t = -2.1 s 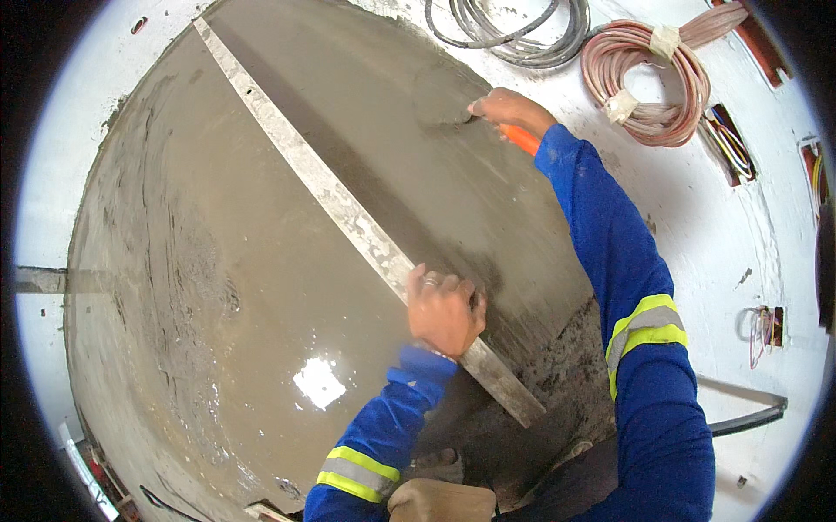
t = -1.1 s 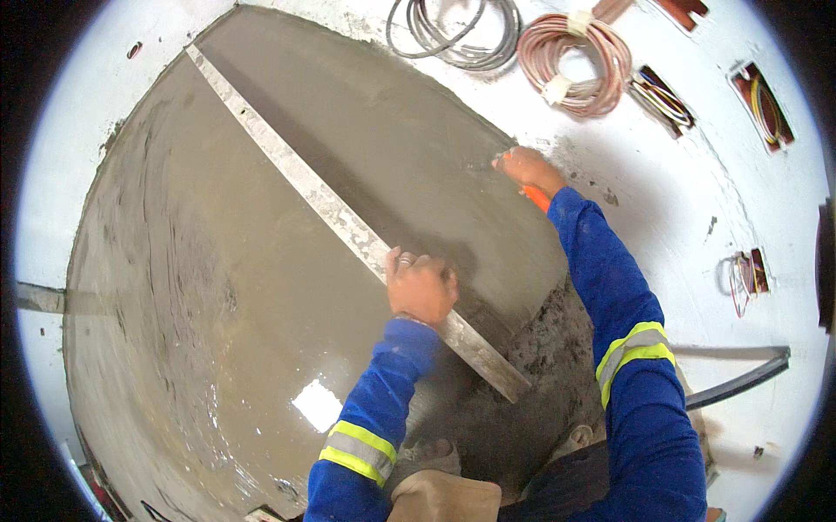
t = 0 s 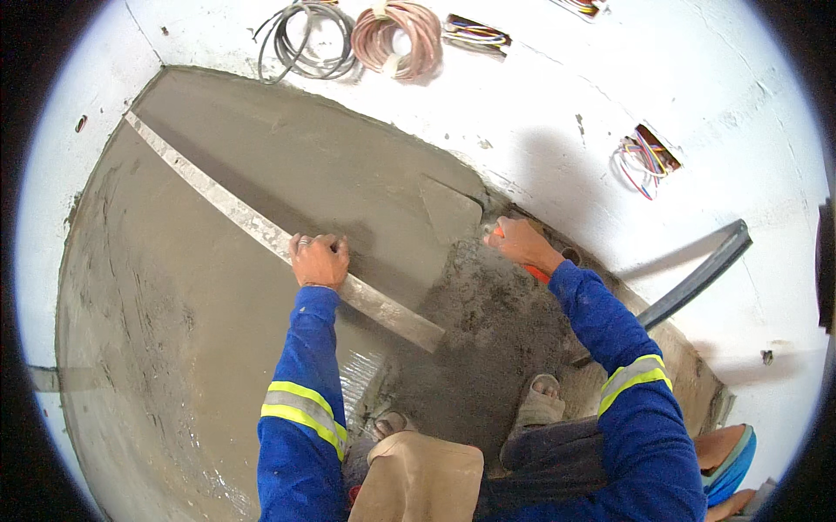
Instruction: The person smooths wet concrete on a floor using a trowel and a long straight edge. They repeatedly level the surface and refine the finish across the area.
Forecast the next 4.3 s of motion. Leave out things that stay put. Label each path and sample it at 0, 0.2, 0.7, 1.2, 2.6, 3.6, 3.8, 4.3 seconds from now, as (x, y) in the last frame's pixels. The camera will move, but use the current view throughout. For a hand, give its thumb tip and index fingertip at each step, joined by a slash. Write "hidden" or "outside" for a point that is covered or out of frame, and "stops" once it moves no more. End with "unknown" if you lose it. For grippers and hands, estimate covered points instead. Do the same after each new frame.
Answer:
long metal straight edge: (255, 228) (254, 230) (255, 230) (244, 224) (239, 221) (241, 240) (220, 232) (221, 240)
orange-handled trowel: (481, 228) (494, 254) (544, 290) hidden (433, 332) stops
left hand: (340, 240)/(333, 244) (338, 240)/(328, 243) (338, 238)/(328, 243) (351, 238)/(341, 244) (308, 226)/(303, 230) (307, 244)/(301, 248) (289, 238)/(284, 242) (289, 247)/(285, 249)
right hand: (484, 246)/(499, 240) (506, 273)/(519, 261) (545, 318)/(552, 306) (424, 339)/(412, 285) (396, 324)/(365, 278) (397, 345)/(363, 301) (374, 335)/(340, 291) (376, 345)/(340, 302)

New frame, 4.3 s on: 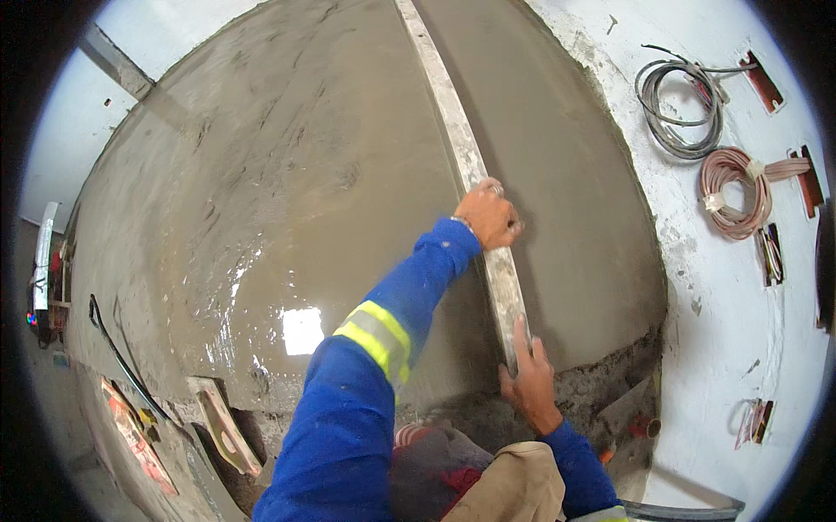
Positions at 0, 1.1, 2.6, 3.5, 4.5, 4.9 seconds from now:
long metal straight edge: (468, 157) (444, 152) (416, 146) (404, 153) (385, 167) (376, 170)
left hand: (519, 227)/(509, 222) (497, 220)/(486, 216) (470, 211)/(458, 209) (458, 218)/(449, 214) (440, 223)/(431, 218) (432, 225)/(422, 221)
right hand: (505, 370)/(523, 318) (489, 365)/(502, 311) (464, 359)/(472, 303) (460, 367)/(462, 312) (444, 369)/(441, 318) (437, 375)/(436, 321)

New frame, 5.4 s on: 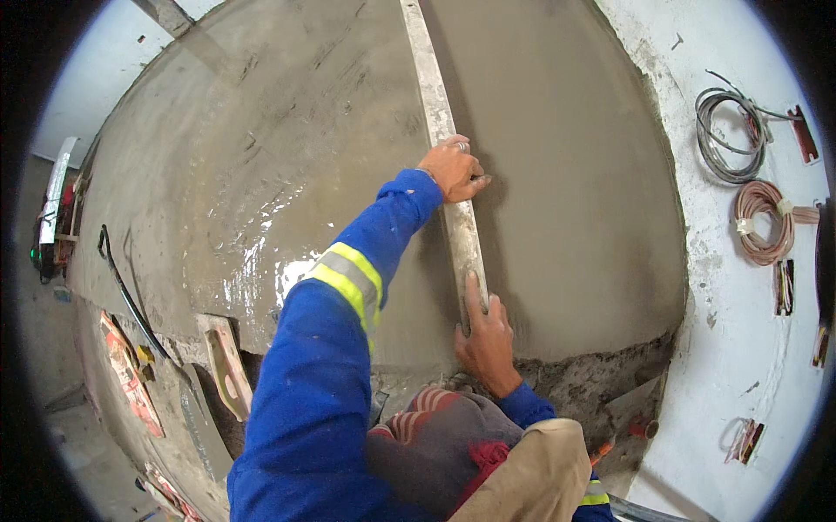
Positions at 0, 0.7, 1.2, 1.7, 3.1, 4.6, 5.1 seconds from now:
orange-handled trowel: (617, 420) (617, 420) (613, 434) hidden (250, 93) (343, 74) (373, 93)
left hand: (485, 184)/(473, 179) (434, 408)/(432, 407) (448, 382)/(432, 377) (339, 433)/(340, 442) (254, 119)/(246, 108) (352, 94)/(345, 87) (368, 129)/(365, 108)
right hand: (462, 333)/(476, 276) (633, 423)/(638, 423) (608, 430)/(612, 435) (593, 442)/(609, 439) (554, 442)/(595, 407) (550, 478)/(585, 449) (547, 476)/(583, 447)

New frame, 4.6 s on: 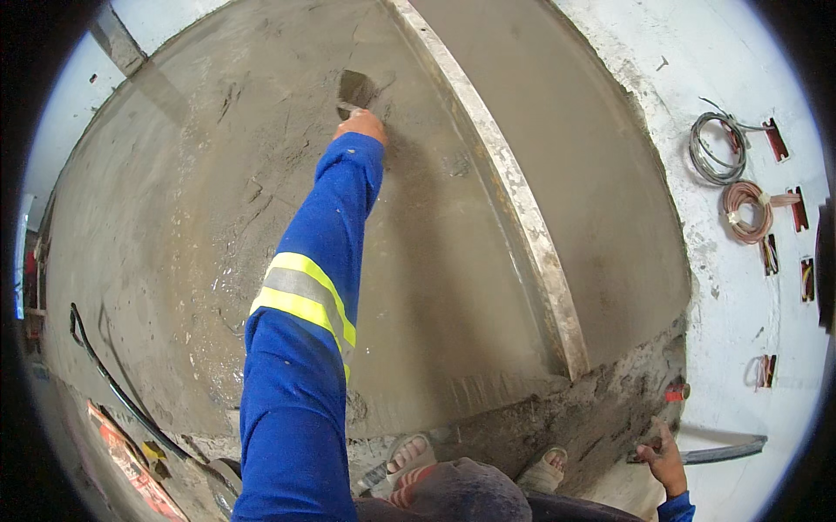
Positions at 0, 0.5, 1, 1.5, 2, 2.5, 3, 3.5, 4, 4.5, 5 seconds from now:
orange-handled trowel: (353, 107) (403, 131) (427, 191) (442, 257) (459, 326) (310, 255) (423, 315) (229, 238) (293, 274) (440, 339) (467, 373)
left hand: (371, 130)/(357, 122) (405, 172)/(396, 147) (401, 240)/(403, 204) (414, 309)/(415, 269) (417, 380)/(422, 336) (318, 315)/(298, 272) (392, 360)/(397, 317) (247, 273)/(233, 256) (304, 316)/(288, 289) (411, 374)/(407, 333) (422, 406)/(424, 363)
right hand: (640, 452)/(656, 420) (640, 451)/(655, 419) (640, 438)/(656, 403) (634, 426)/(648, 389) (629, 418)/(639, 381) (621, 417)/(628, 381) stops

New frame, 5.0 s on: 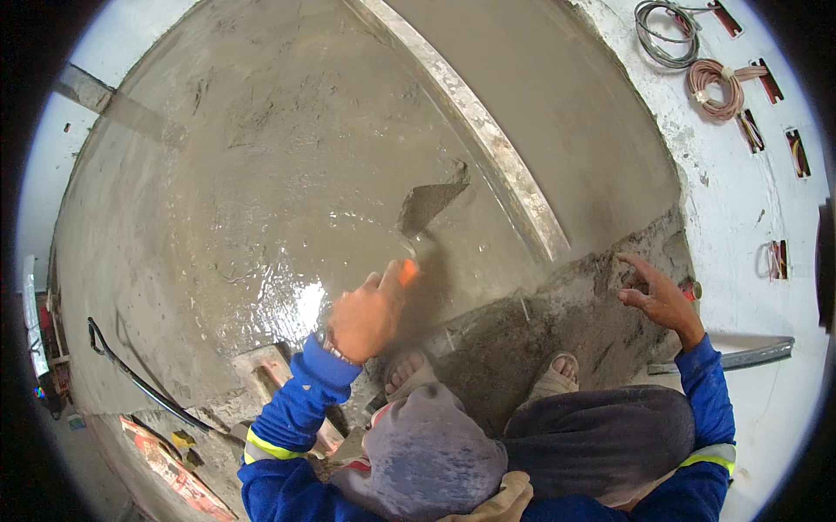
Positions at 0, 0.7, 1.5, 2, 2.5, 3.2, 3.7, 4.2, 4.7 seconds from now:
long metal straight edge: (468, 104) (468, 104) (468, 104) (468, 104) (468, 104) (468, 104) (468, 104) (419, 44) (402, 56)
orange-handled trowel: (414, 240) (403, 232) (398, 232) (635, 226) (641, 342) (665, 373) stops
wooden hand float: (281, 391) (281, 391) (281, 391) (281, 391) (281, 391) (291, 414) (325, 449) (309, 441) (309, 441)
left hand: (396, 305)/(390, 259) (394, 302)/(386, 257) (391, 294)/(382, 250) (570, 306)/(564, 221) (379, 413)/(371, 393) (301, 414)/(277, 415) (334, 457)/(324, 459) (383, 358)/(376, 348) (405, 382)/(405, 374)
right hand: (622, 297)/(621, 255) (622, 298)/(621, 258) (619, 301)/(616, 257) (583, 260)/(568, 247) (653, 319)/(649, 323) (631, 205)/(632, 203) (579, 187)/(576, 175) (510, 203)/(522, 148) (516, 208)/(518, 154)

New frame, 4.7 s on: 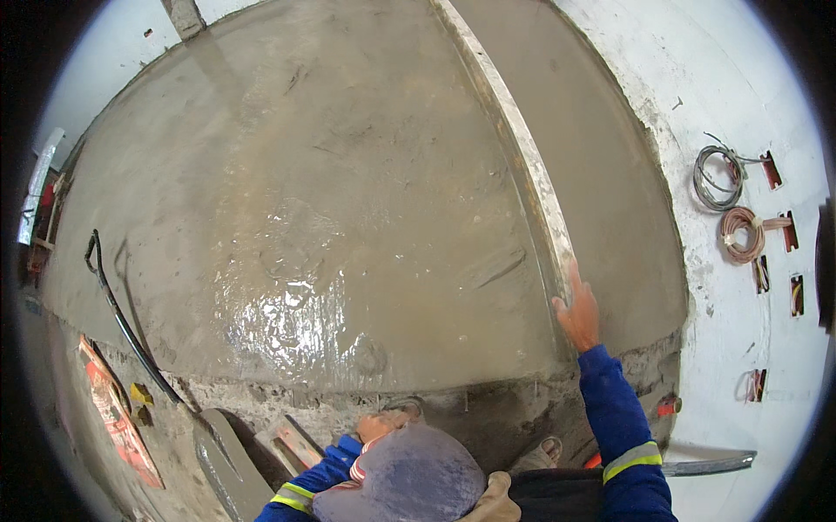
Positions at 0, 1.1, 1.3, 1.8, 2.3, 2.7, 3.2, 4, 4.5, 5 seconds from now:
long metal straight edge: (525, 144) (530, 159) (506, 90) stops
orange-handled trowel: (596, 459) (596, 459) (596, 459) (604, 441) (707, 315) (471, 289) (377, 140) (371, 85) (354, 114) (338, 130)
left hand: (411, 425)/(412, 418) (422, 429)/(422, 424) (419, 429)/(419, 424) (411, 422)/(410, 418) (432, 432)/(437, 425) (229, 348)/(233, 349) (188, 337)/(174, 346) stops
right hand: (560, 304)/(579, 260) (550, 298)/(570, 256) (600, 310)/(615, 279) (603, 439)/(607, 445) (699, 351)/(691, 349) (511, 328)/(512, 308) (441, 182)/(451, 164) (425, 110)/(431, 100) (416, 137)/(407, 124) (384, 139)/(384, 142)

